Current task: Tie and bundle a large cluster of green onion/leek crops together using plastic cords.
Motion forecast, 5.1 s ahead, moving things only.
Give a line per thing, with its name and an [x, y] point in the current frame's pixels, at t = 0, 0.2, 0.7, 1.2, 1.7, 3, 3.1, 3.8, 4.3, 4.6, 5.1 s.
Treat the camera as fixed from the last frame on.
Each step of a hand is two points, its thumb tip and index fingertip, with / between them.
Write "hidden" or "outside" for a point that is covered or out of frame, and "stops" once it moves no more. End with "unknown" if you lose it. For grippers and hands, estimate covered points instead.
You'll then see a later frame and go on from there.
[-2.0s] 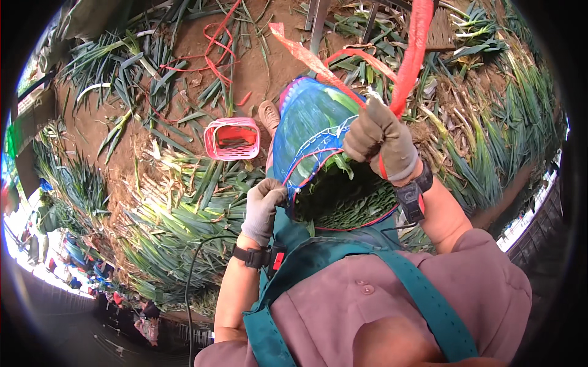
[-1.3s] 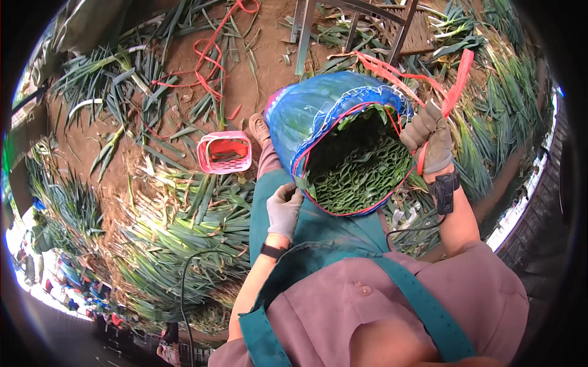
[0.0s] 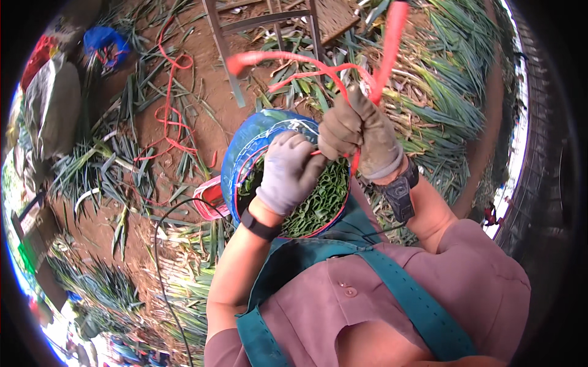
blue mesh bag of green onions: [280, 165] [287, 165] [336, 160] [335, 147] [352, 168] [314, 165] [316, 163] [310, 157] [313, 150] [317, 148] [321, 129]
red plastic cord: [360, 96] [332, 82] [293, 84] [297, 88] [366, 125] [301, 98] [311, 75] [348, 159] [386, 131] [401, 160] [309, 152]
left hand: [318, 157]/[309, 153] [324, 153]/[313, 143] [307, 136]/[310, 138] [297, 111]/[304, 122] [266, 52]/[279, 74] [106, 56]/[98, 35] [162, 117]/[156, 87] [261, 101]/[264, 129] [263, 92]/[266, 115] [299, 93]/[291, 106] [330, 147]/[322, 140]
right hand: [359, 83]/[359, 127] [327, 79]/[317, 124] [319, 102]/[298, 107] [349, 120]/[350, 131] [399, 164]/[399, 185] [317, 117]/[311, 132] [313, 118]/[306, 133] [374, 158]/[371, 152] [390, 119]/[389, 139] [406, 178]/[404, 189] [291, 163]/[288, 146]

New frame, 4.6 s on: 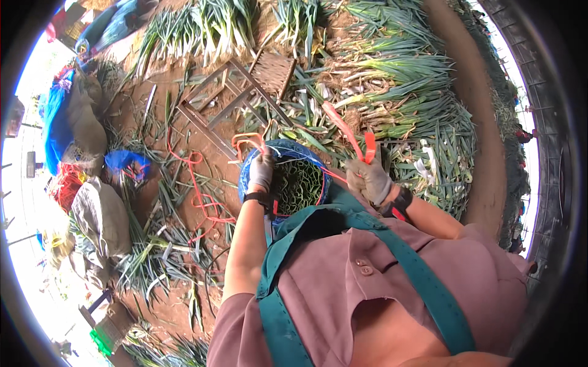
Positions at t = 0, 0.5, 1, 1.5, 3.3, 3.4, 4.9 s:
blue mesh bag of green onions: [289, 176] [289, 163] [286, 169] [282, 170] [283, 173] [281, 173] [289, 184]
red plastic cord: [354, 151] [288, 182] [282, 171] [285, 196] [264, 179] [263, 178] [279, 171]
left hand: [269, 147]/[272, 158] [306, 172]/[302, 170] [305, 168]/[305, 177] [297, 174]/[298, 169] [282, 190]/[281, 184] [278, 190]/[277, 185] [289, 178]/[291, 187]
right hand: [346, 163]/[351, 171] [272, 192]/[266, 183] [319, 181]/[323, 174] [306, 168]/[303, 165] [278, 182]/[285, 185] [277, 182]/[284, 185] [299, 161]/[272, 149]

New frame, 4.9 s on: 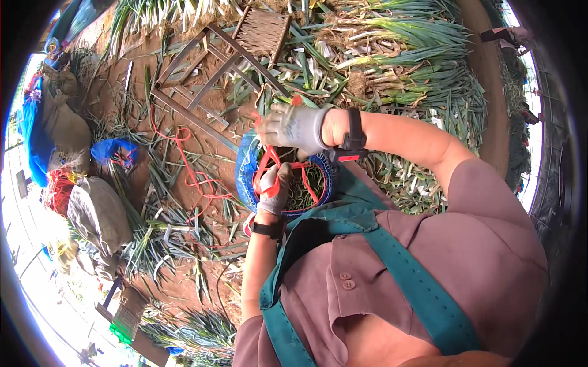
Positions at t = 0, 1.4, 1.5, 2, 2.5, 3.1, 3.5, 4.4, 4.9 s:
red plastic cord: [274, 161] [289, 170] [289, 169] [298, 170] [290, 162] [291, 175] [290, 174] [276, 175] [278, 180]
left hand: [286, 165]/[289, 173] [277, 163]/[276, 162] [276, 163]/[275, 161] [285, 193]/[285, 190] [278, 200]/[278, 192] [295, 175]/[305, 174] [285, 184]/[279, 174] [275, 178]/[273, 182] [255, 173]/[232, 164]
right hand: [297, 150]/[264, 139] [277, 150]/[274, 146] [277, 150]/[274, 149] [300, 146]/[305, 146] [302, 162]/[303, 160] [298, 198]/[306, 201] [288, 181]/[291, 188] [287, 179]/[281, 176] [275, 170]/[278, 168]

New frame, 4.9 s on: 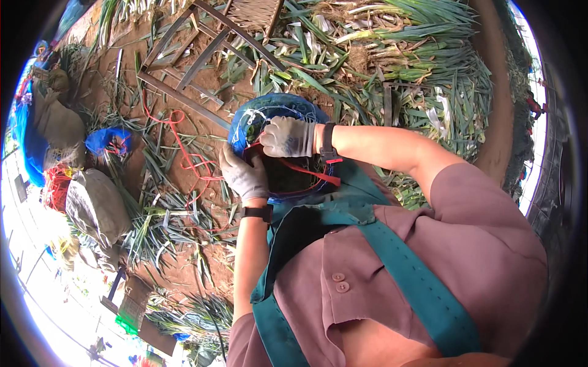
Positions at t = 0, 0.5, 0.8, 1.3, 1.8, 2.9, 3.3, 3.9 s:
blue mesh bag of green onions: [283, 147] [273, 137] [260, 147] [242, 159] [262, 177] [253, 172] [247, 188] [247, 179]
red plastic cord: [276, 158] [251, 159] [227, 168] [191, 204] [247, 231] [290, 194] [277, 195] [265, 216]
metal frame stand: [202, 60] [202, 60] [202, 60] [202, 60] [202, 60] [152, 163] [172, 211] [167, 202]
left hand: [250, 150]/[225, 141] [230, 152]/[208, 146] [203, 173]/[194, 166] [164, 209]/[173, 203] [222, 221]/[206, 219] [272, 195]/[263, 195] [267, 193]/[262, 188] [241, 224]/[228, 227]
right hand: [272, 146]/[275, 144] [249, 143]/[232, 124] [264, 147]/[256, 114] [217, 174]/[207, 142] [264, 114]/[259, 99] [155, 147]/[151, 145] [178, 205]/[175, 208] [303, 114]/[301, 109]

